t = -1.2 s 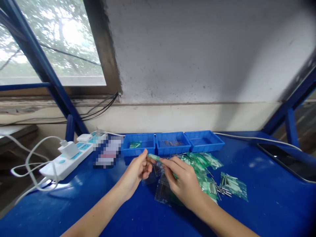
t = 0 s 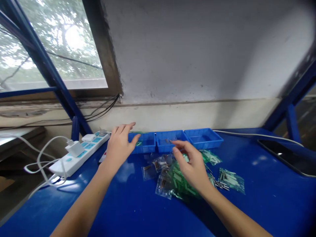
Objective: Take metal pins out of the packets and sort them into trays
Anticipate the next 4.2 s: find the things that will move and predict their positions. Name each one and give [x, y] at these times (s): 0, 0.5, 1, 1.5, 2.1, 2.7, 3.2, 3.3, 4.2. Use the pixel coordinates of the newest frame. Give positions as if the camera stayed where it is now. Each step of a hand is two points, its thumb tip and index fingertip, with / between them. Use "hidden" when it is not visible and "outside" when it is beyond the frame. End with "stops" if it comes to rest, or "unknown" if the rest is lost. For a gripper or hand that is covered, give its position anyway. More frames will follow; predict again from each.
green packet of pins: hidden hidden [175, 159] [163, 154] [169, 157] [164, 157] [167, 156] [165, 160] [163, 155]
left hand: [138, 137]/[139, 130] [155, 166]/[165, 159] [153, 165]/[166, 156] [158, 153]/[160, 157] [166, 167]/[170, 159] [158, 160]/[163, 156] [160, 157]/[164, 160] [155, 151]/[162, 160] [153, 147]/[161, 161]
right hand: [176, 149]/[172, 145] [186, 155]/[184, 147] [178, 161]/[169, 150] [167, 163]/[158, 164] [174, 155]/[172, 158] [170, 156]/[169, 164] [174, 157]/[172, 156] [175, 162]/[171, 160] [170, 160]/[168, 160]

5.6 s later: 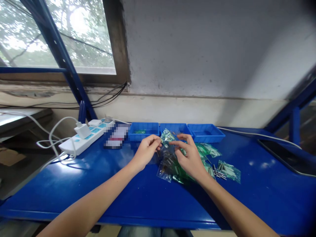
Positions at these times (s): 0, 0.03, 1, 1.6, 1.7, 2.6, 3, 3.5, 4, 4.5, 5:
green packet of pins: [167, 138] [167, 138] [169, 154] [155, 138] [146, 125] hidden hidden hidden hidden hidden hidden
green packet of pins: hidden hidden hidden hidden hidden [183, 145] [168, 148] [171, 150] [171, 153] [168, 148] [171, 148]
left hand: [161, 140]/[162, 144] [162, 141]/[163, 145] [166, 144]/[165, 146] [152, 131]/[152, 133] [141, 120]/[142, 123] [169, 153]/[171, 156] [166, 146]/[165, 151] [164, 151]/[166, 152] [167, 154]/[166, 156] [164, 150]/[165, 150] [160, 153]/[168, 150]
right hand: [177, 148]/[169, 145] [177, 146]/[169, 145] [181, 156]/[165, 148] [176, 148]/[167, 146] [179, 145]/[171, 144] [185, 142]/[186, 143] [171, 156]/[166, 156] [177, 145]/[176, 139] [178, 146]/[175, 146] [177, 154]/[173, 158] [177, 144]/[172, 158]

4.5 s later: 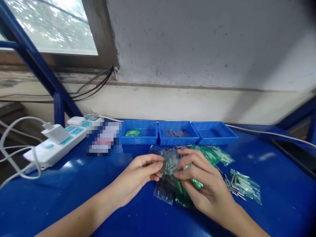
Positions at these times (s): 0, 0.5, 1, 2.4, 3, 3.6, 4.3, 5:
green packet of pins: [170, 163] [175, 163] [179, 154] [168, 167] [172, 160] [171, 162] [167, 156] [152, 145]
left hand: [164, 164]/[165, 162] [158, 171]/[170, 168] [160, 166]/[164, 169] [157, 160]/[165, 173] [161, 173]/[171, 173] [159, 172]/[167, 174] [156, 163]/[160, 162] [146, 144]/[147, 143]
right hand: [184, 176]/[178, 184] [184, 158]/[176, 176] [190, 159]/[185, 158] [183, 173]/[177, 175] [179, 163]/[178, 176] [178, 165]/[173, 174] [174, 172]/[167, 165] [182, 169]/[167, 158]

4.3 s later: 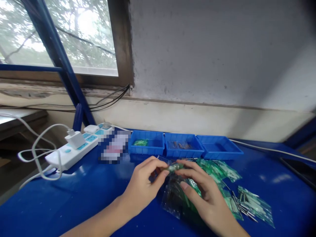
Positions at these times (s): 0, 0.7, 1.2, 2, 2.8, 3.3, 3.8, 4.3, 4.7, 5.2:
green packet of pins: [174, 168] [160, 155] [154, 143] stops
green packet of pins: hidden hidden hidden [180, 161] [186, 166] [179, 170] [186, 174] [182, 168] [187, 168] [177, 167]
left hand: [166, 172]/[169, 171] [157, 154]/[157, 153] [184, 179]/[184, 177] [174, 157]/[172, 159] [183, 166]/[180, 173] [177, 161]/[176, 165] [175, 170]/[184, 174] [177, 163]/[178, 166] [181, 174]/[188, 177] [177, 164]/[176, 156]
right hand: [182, 181]/[176, 175] [189, 179]/[176, 168] [202, 159]/[205, 147] [195, 165]/[186, 162] [196, 164]/[196, 171] [195, 172]/[190, 167] [197, 163]/[194, 158] [196, 175]/[187, 175] [196, 165]/[193, 171] [189, 167]/[179, 169]

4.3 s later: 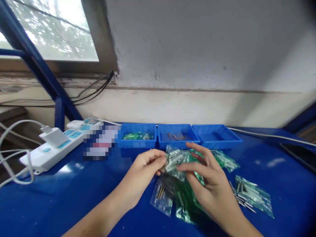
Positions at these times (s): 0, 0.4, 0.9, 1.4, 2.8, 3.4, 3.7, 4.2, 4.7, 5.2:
green packet of pins: [175, 161] [180, 161] [170, 160] [176, 167] [132, 128] stops
green packet of pins: hidden hidden hidden hidden [195, 166] [195, 166] [195, 166] [195, 166] [194, 161] [176, 173]
left hand: [167, 157]/[169, 160] [171, 170]/[179, 172] [166, 158]/[166, 149] [163, 172]/[176, 179] [166, 166]/[170, 167] [167, 168]/[170, 173] [170, 169]/[173, 175] [172, 171]/[174, 177] [172, 173]/[176, 176] [177, 178]/[179, 176]
right hand: [188, 170]/[178, 170] [187, 158]/[185, 165] [180, 161]/[169, 164] [188, 164]/[188, 170] [190, 171]/[184, 158] [187, 173]/[192, 157] [191, 168]/[193, 161] [190, 168]/[191, 157] [196, 160]/[196, 164] [190, 173]/[187, 174]

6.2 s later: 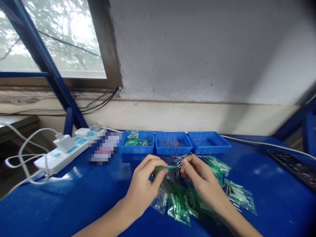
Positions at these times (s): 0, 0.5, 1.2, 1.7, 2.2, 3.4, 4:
green packet of pins: [166, 169] [178, 166] [176, 165] [169, 165] [175, 166] [170, 175] hidden
left hand: [163, 169]/[167, 169] [166, 173]/[171, 174] [163, 175]/[173, 177] [165, 164]/[165, 173] [174, 183]/[175, 175] [168, 167]/[165, 179] [142, 147]/[146, 142]
right hand: [183, 161]/[184, 170] [185, 168]/[185, 167] [183, 164]/[189, 179] [185, 172]/[173, 166] [182, 166]/[180, 172] [184, 181]/[163, 176] [189, 162]/[181, 161]

